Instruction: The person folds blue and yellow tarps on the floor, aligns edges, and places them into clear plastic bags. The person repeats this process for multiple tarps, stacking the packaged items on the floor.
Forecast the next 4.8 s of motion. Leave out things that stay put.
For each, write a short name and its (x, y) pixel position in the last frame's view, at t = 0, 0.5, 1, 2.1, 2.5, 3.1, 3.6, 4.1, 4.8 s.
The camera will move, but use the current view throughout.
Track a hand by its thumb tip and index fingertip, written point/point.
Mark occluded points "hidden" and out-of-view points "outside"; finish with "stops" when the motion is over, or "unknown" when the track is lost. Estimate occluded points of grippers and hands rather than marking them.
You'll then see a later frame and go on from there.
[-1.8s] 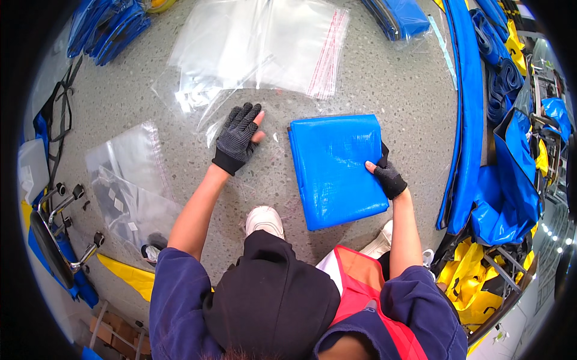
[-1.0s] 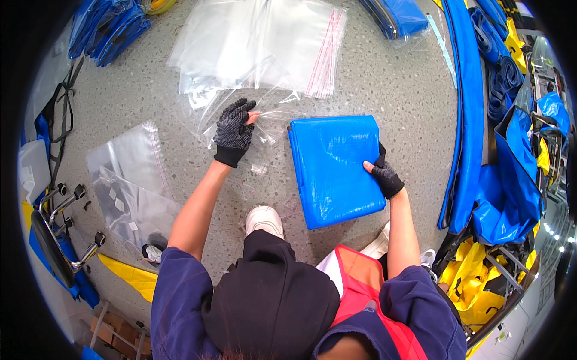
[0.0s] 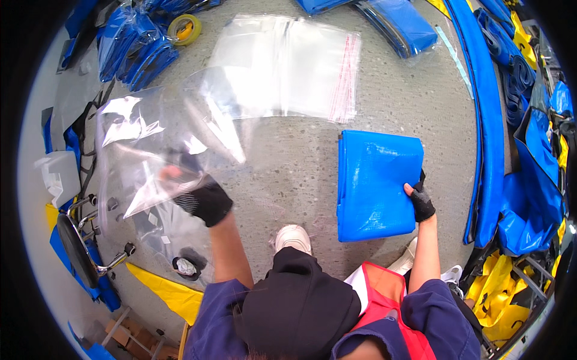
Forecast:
folded blue tarp: (380, 185) (375, 187) (378, 196) (318, 207) (302, 212) (298, 217) (294, 224) (294, 213) (296, 222)
clear plastic bag: (171, 144) (235, 103) (261, 105) (248, 145) (240, 147) (252, 148) (282, 165) (287, 172) (300, 170)
left hand: (177, 166)/(175, 161) (255, 117)/(254, 77) (238, 71)/(228, 74) (272, 170)/(282, 153) (274, 177)/(272, 158) (260, 191)/(245, 173) (253, 194)/(262, 187) (271, 182)/(273, 175) (266, 214)/(270, 202)
right hand: (405, 186)/(413, 163) (402, 187)/(410, 163) (406, 195)/(412, 172) (342, 199)/(345, 173) (303, 169)/(322, 149) (312, 148)/(312, 152) (328, 172)/(327, 175) (307, 228)/(313, 208) (324, 221)/(323, 196)

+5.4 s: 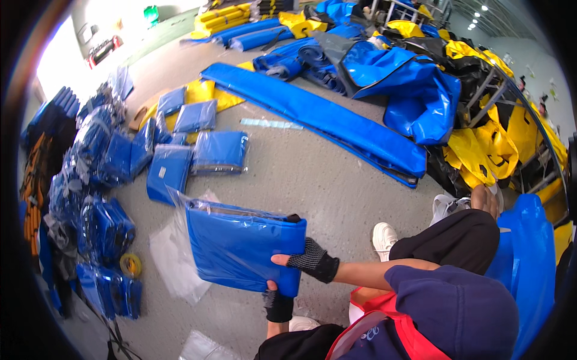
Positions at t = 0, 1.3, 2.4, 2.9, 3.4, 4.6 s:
folded blue tarp: (246, 249) (288, 264) (231, 261) (285, 257) (322, 284) (307, 282)
clear plastic bag: (233, 245) (287, 266) (234, 264) (284, 265) (313, 278) (313, 269)
left hand: (266, 286)/(274, 269) (247, 277)/(258, 274) (188, 284)/(189, 274) (212, 308)/(232, 299) (255, 269)/(262, 265) (251, 263)/(259, 259)
right hand: (274, 251)/(268, 235) (298, 237)/(297, 226) (252, 230)/(247, 234) (311, 211)/(309, 218) (295, 229)/(296, 224) (300, 144)/(300, 150)

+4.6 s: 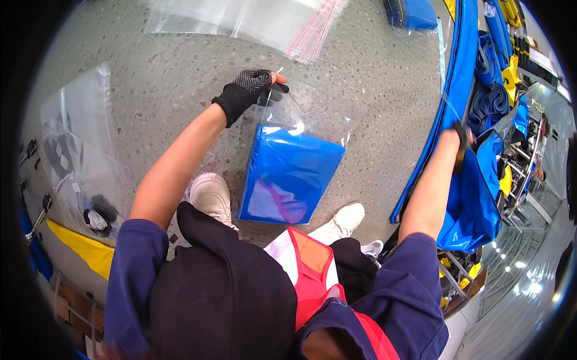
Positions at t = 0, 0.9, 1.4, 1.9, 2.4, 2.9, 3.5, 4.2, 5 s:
folded blue tarp: (288, 175) (288, 175) (292, 183) (288, 187) outside stops
clear plastic bag: (293, 157) (276, 155) (285, 177) (286, 183) outside stops
blue tarp with dark trim: (455, 94) (455, 94) (455, 94) (455, 94) (439, 128) (455, 131) (416, 132) (411, 122) (410, 124)
thin adhesive backing strip: (450, 106) (362, 87) (362, 87) (362, 87) (362, 87) (362, 87) hidden hidden hidden
left hand: (274, 77)/(280, 82) (252, 75)/(258, 79) (217, 158)/(239, 153) (253, 167)/(246, 149) outside (439, 82)/(461, 86) (419, 47)/(421, 60) (417, 47)/(416, 54) (398, 46)/(408, 66)
right hand: (436, 99)/(428, 98) (345, 102)/(338, 101) (332, 172)/(327, 166) (343, 208)/(345, 189) (409, 150)/(424, 144) (432, 159)/(428, 156) (372, 207)/(379, 196) (375, 190)/(371, 186) (363, 196)/(375, 186)

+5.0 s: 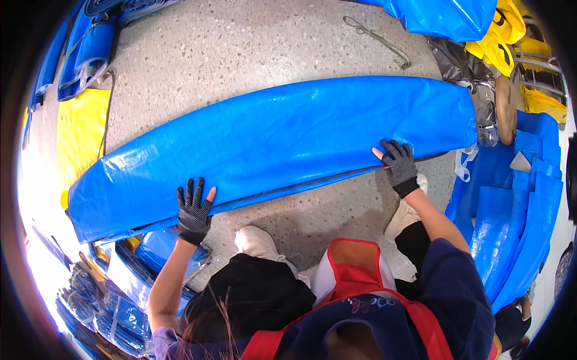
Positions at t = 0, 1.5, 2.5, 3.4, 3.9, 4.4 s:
blue tarp with dark trim: (279, 144) (175, 170) (212, 156) (277, 132) (299, 131) (293, 99)
left hand: (206, 210)/(212, 187) (237, 197)/(233, 178) (222, 201)/(221, 189) (207, 184)/(205, 172) (222, 198)/(227, 164) (207, 123)/(199, 125)
right hand: (386, 164)/(374, 149) (366, 99)/(370, 85) (344, 107)/(351, 98) (329, 164)/(325, 146) (329, 160)/(327, 145) (328, 102)/(334, 90)

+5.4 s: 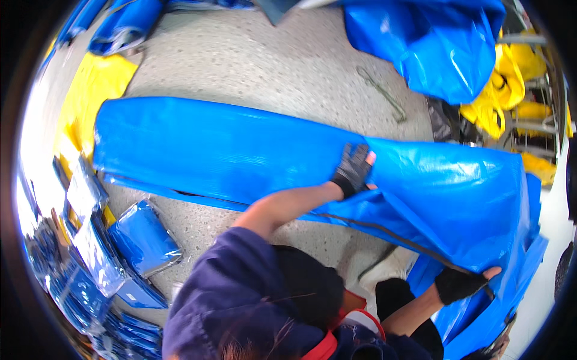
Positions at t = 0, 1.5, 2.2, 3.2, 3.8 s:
blue tarp with dark trim: (316, 166) (232, 167) (255, 170) (227, 182) (307, 184)
left hand: (372, 186)/(370, 154) (129, 155)/(124, 146) (164, 152)/(156, 149) (275, 180)/(263, 152) (288, 232)/(297, 200)
right hand: (497, 266)/(491, 242) (334, 175)/(362, 161) (309, 176)/(331, 152) (234, 155)/(229, 155) (334, 191)/(330, 187)

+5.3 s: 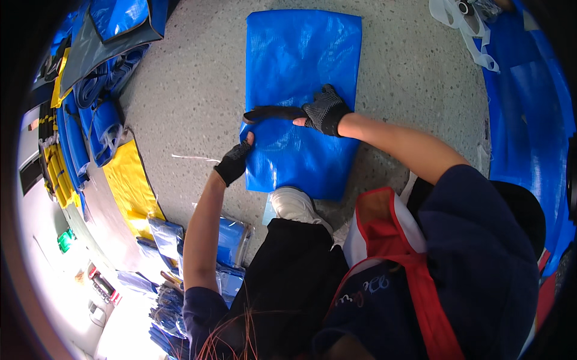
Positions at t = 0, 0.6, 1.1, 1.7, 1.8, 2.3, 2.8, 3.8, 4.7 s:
blue tarp with dark trim: (300, 106) (308, 116) (304, 115) (301, 113) (297, 109) (303, 109) (302, 109) (301, 145) (337, 149)
left hand: (250, 134)/(261, 138) (264, 153)/(269, 153) (266, 167)/(261, 176) (301, 160)/(273, 140) (328, 154)/(313, 124) (276, 103)/(255, 88) (323, 124)/(332, 97) (249, 187)/(230, 172) (325, 201)/(329, 198)
right hand: (295, 124)/(311, 112) (312, 164)/(330, 144) (326, 166)/(315, 141) (316, 95)/(304, 60) (307, 57)/(305, 18) (330, 39)/(324, 22) (333, 39)/(324, 33) (321, 158)/(289, 125) (350, 164)/(324, 129)

